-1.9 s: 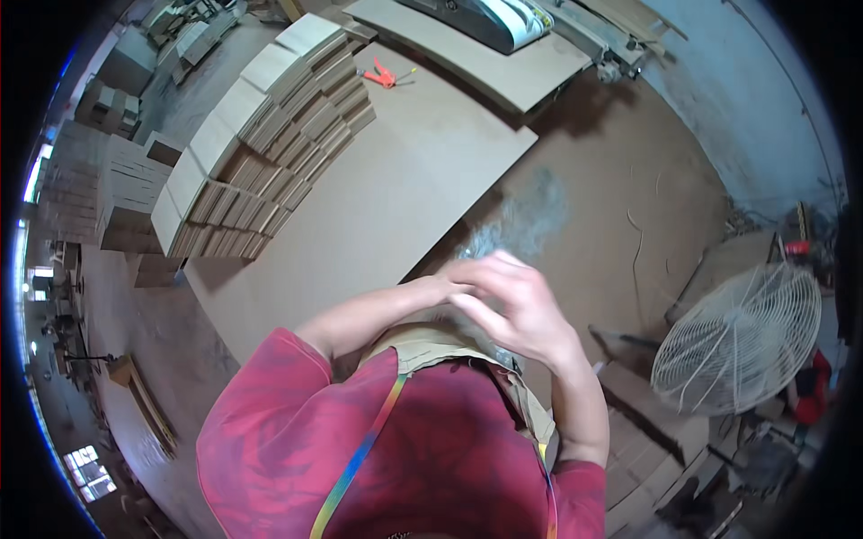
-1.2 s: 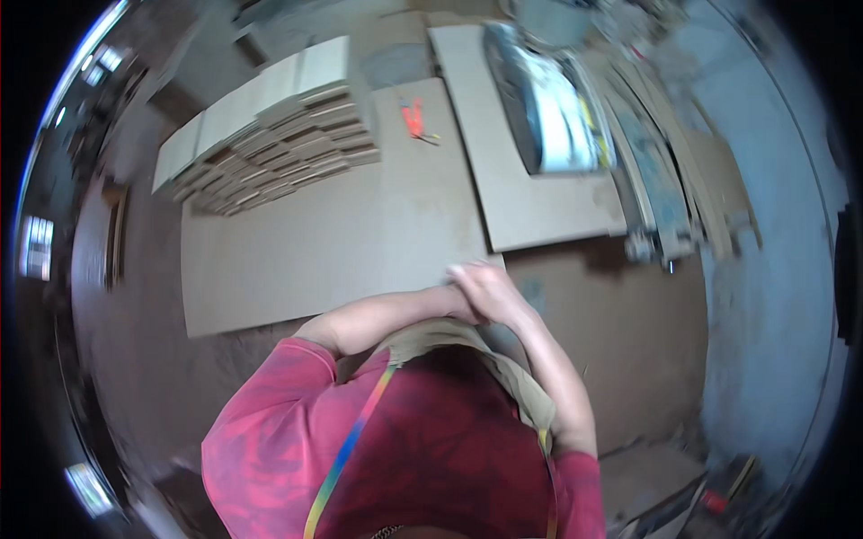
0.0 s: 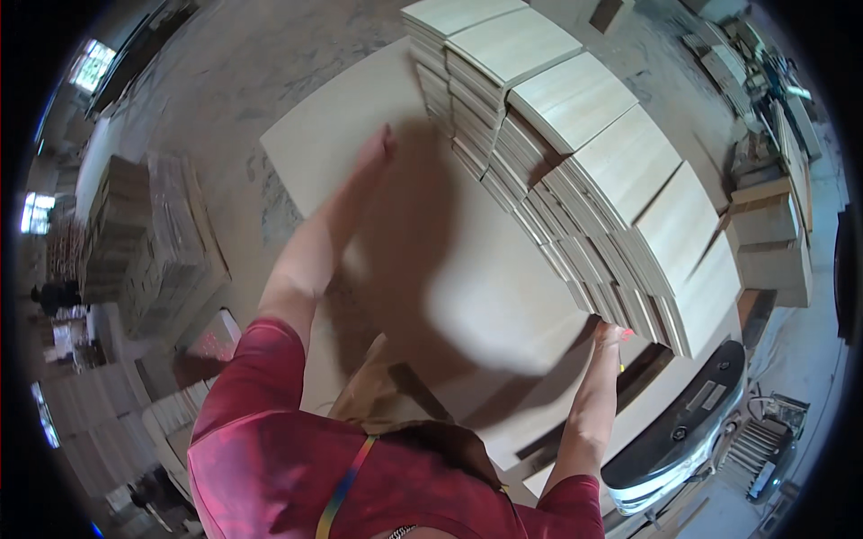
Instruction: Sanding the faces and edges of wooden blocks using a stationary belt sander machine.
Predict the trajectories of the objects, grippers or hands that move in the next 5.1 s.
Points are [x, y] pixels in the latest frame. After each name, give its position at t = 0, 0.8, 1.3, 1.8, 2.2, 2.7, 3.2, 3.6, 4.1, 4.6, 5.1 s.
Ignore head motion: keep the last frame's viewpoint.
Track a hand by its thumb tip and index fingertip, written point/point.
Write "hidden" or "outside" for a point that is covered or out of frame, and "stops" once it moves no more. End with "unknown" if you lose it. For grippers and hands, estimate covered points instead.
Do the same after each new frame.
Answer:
small stack of thin pale wooden boards: [707, 294] [707, 294] [707, 294] [707, 294] [707, 294] [707, 294] [577, 232] [623, 227] [617, 225] [579, 340] [537, 380]
left hand: [380, 124]/[387, 136] [390, 107]/[398, 106] [419, 90]/[430, 86] [410, 67]/[422, 71] [291, 116]/[316, 134] [296, 260]/[335, 293] [538, 207]/[569, 255] [612, 226]/[601, 241] [621, 215]/[615, 228] [559, 366]/[572, 342] [546, 422]/[563, 390]
right hand: [618, 293]/[615, 282] [603, 334]/[603, 322] [639, 359]/[637, 344] [607, 356]/[608, 343] [591, 277]/[576, 265] [608, 230]/[583, 231] [670, 228]/[639, 218] [690, 225]/[666, 226] [678, 247]/[666, 249] [620, 402]/[619, 371] [577, 437]/[592, 406]

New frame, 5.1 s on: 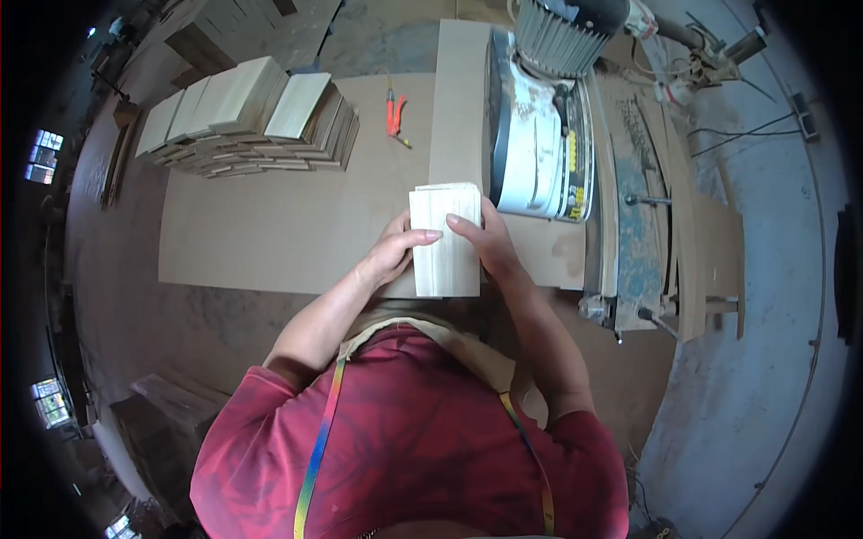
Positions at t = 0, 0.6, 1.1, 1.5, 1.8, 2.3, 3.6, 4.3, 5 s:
small stack of thin pale wooden boards: [446, 240] [484, 241] [482, 243] [476, 250] [470, 258] [464, 272] [456, 279] [462, 271] [470, 277]
thin pale wooden board: hidden hidden hidden [515, 247] [564, 276] [568, 251] hidden hidden hidden
thin pale wooden board: hidden hidden hidden hidden hidden hidden hidden [498, 268] [567, 252]
left hand: [435, 238]/[440, 218] [473, 237]/[473, 225] [472, 233]/[455, 220] [469, 246]/[445, 215] [455, 246]/[441, 203] [459, 252]/[461, 224] [439, 265]/[448, 233] [462, 257]/[463, 230] [460, 262]/[460, 231]
right hand: [456, 222]/[457, 203] [483, 264]/[511, 237] [485, 278]/[508, 252] [505, 289]/[524, 269] [547, 300]/[566, 287] [552, 257]/[570, 243] [528, 310]/[548, 294] [473, 303]/[505, 275] [512, 265]/[536, 244]

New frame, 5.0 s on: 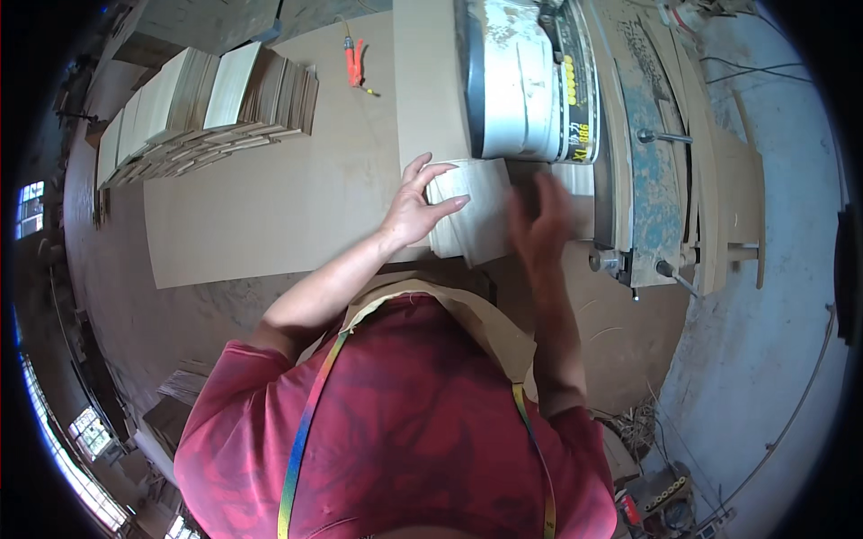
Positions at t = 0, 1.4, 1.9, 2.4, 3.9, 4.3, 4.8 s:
small stack of thin pale wooden boards: [471, 209] [461, 207] [451, 218] [464, 211] [457, 196] [447, 204] [450, 203]
thin pale wooden board: hidden [483, 207] [559, 202] [569, 176] hidden hidden hidden
thin pale wooden board: hidden hidden hidden hidden [471, 194] [553, 211] [562, 173]
left hand: [455, 199]/[450, 166] [454, 192]/[440, 163] [435, 199]/[422, 172] [450, 178]/[440, 158] [442, 166]/[441, 149] [425, 192]/[430, 164] [432, 192]/[432, 162]
right hand: [512, 197]/[538, 173] [462, 237]/[498, 202] [534, 232]/[559, 214] [478, 240]/[508, 214] [453, 223]/[480, 193] [533, 235]/[556, 220] [549, 182]/[566, 168]

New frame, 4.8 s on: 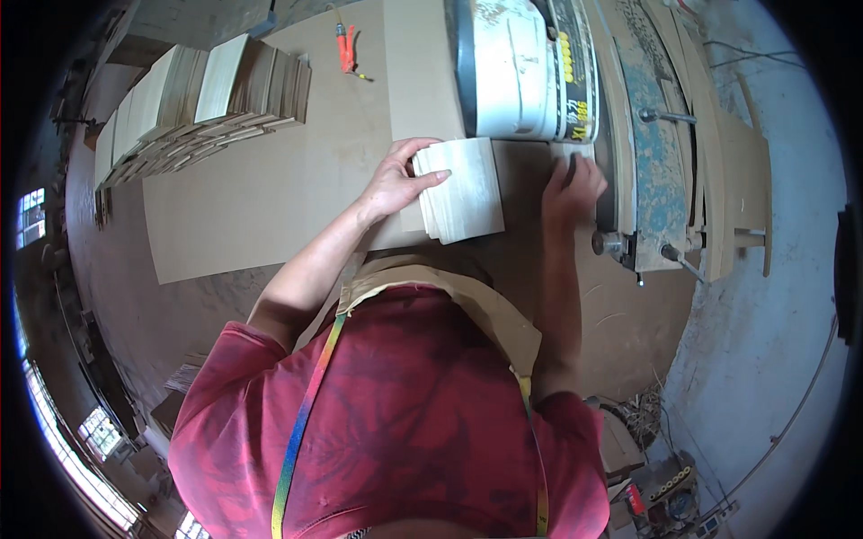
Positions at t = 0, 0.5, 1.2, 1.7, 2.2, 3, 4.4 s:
small stack of thin pale wooden boards: [460, 189] [466, 180] [456, 194] [475, 192] [472, 193] [474, 196] [479, 186]
thin pale wooden board: hidden [479, 178] [570, 160] hidden hidden hidden hidden
thin pale wooden board: hidden hidden hidden [533, 196] [572, 160] hidden hidden
left hand: [442, 178]/[441, 148] [440, 142]/[448, 135] [439, 181]/[437, 153] [473, 177]/[468, 148] [460, 187]/[457, 156] [463, 188]/[459, 156] [468, 166]/[461, 142]
right hand: [559, 167]/[575, 153] [459, 212]/[484, 180] [552, 168]/[565, 156] [510, 228]/[546, 201] [552, 171]/[567, 156] [553, 185]/[575, 173] [479, 215]/[509, 188]

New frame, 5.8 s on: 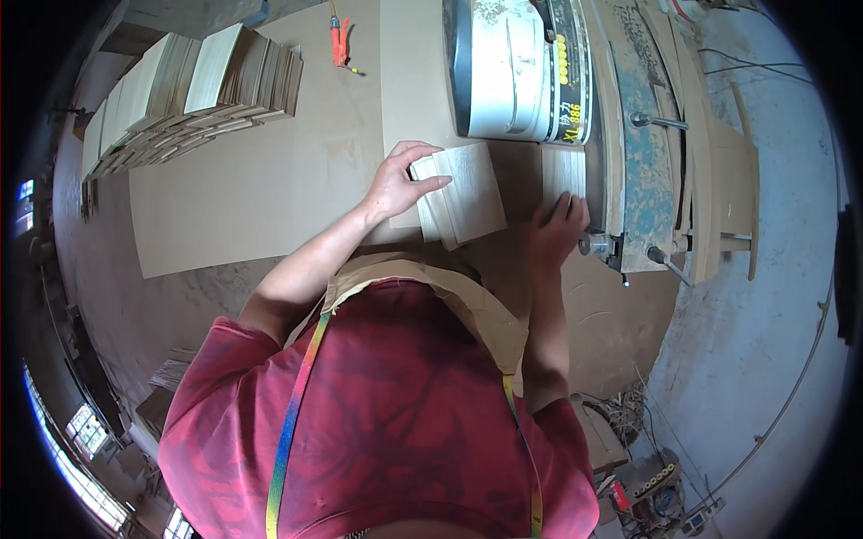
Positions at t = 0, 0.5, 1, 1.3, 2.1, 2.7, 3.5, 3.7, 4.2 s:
thin pale wooden board: hidden [489, 188] [562, 159] [563, 151] hidden hidden hidden hidden hidden
thin pale wooden board: hidden hidden hidden hidden hidden hidden [563, 192] [565, 160] hidden
right hand: [542, 205]/[563, 192] [474, 217]/[502, 191] [539, 167]/[559, 153] [465, 197]/[489, 173] [539, 164]/[559, 149] [547, 199]/[567, 185] [536, 213]/[560, 199] [545, 174]/[564, 161] [451, 206]/[481, 179]

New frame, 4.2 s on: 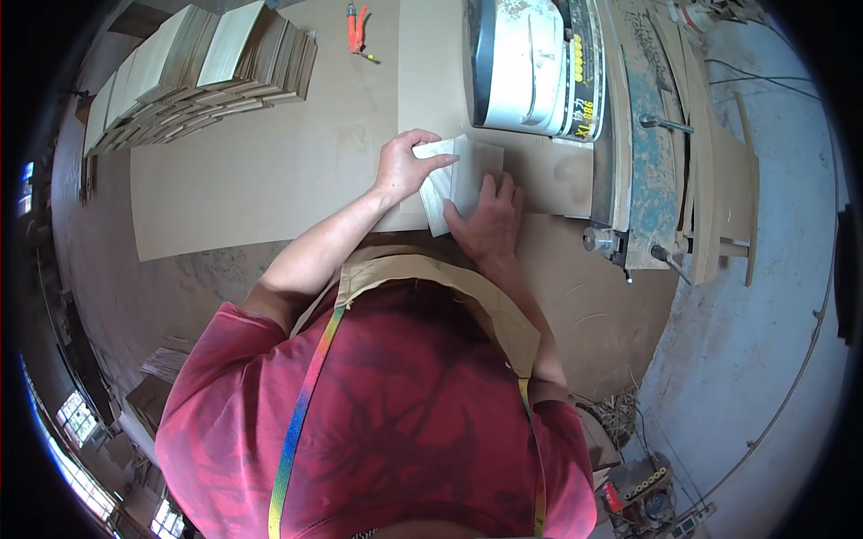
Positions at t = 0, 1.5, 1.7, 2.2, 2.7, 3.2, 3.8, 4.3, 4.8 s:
small stack of thin pale wooden boards: [456, 182] [456, 181] [457, 182] [444, 189] [461, 193] [472, 206] [477, 192] [562, 172] [577, 157]
thin pale wooden board: hidden hidden hidden [563, 163] [567, 140] hidden hidden hidden hidden
thin pale wooden board: hidden hidden hidden hidden hidden [548, 190] [569, 155] hidden hidden
left hand: [448, 162]/[436, 146] [435, 161]/[430, 146] [437, 161]/[430, 148] [423, 167]/[428, 150] [453, 161]/[442, 163] [468, 167]/[458, 169] [466, 167]/[461, 173] [450, 183]/[451, 186] [329, 184]/[334, 177]
right hand: [454, 202]/[485, 176] [543, 157]/[557, 145] [469, 205]/[485, 183] [542, 184]/[559, 172] [470, 214]/[496, 190] [517, 215]/[542, 195] [482, 220]/[500, 194] [540, 188]/[559, 176] [463, 181]/[444, 163]

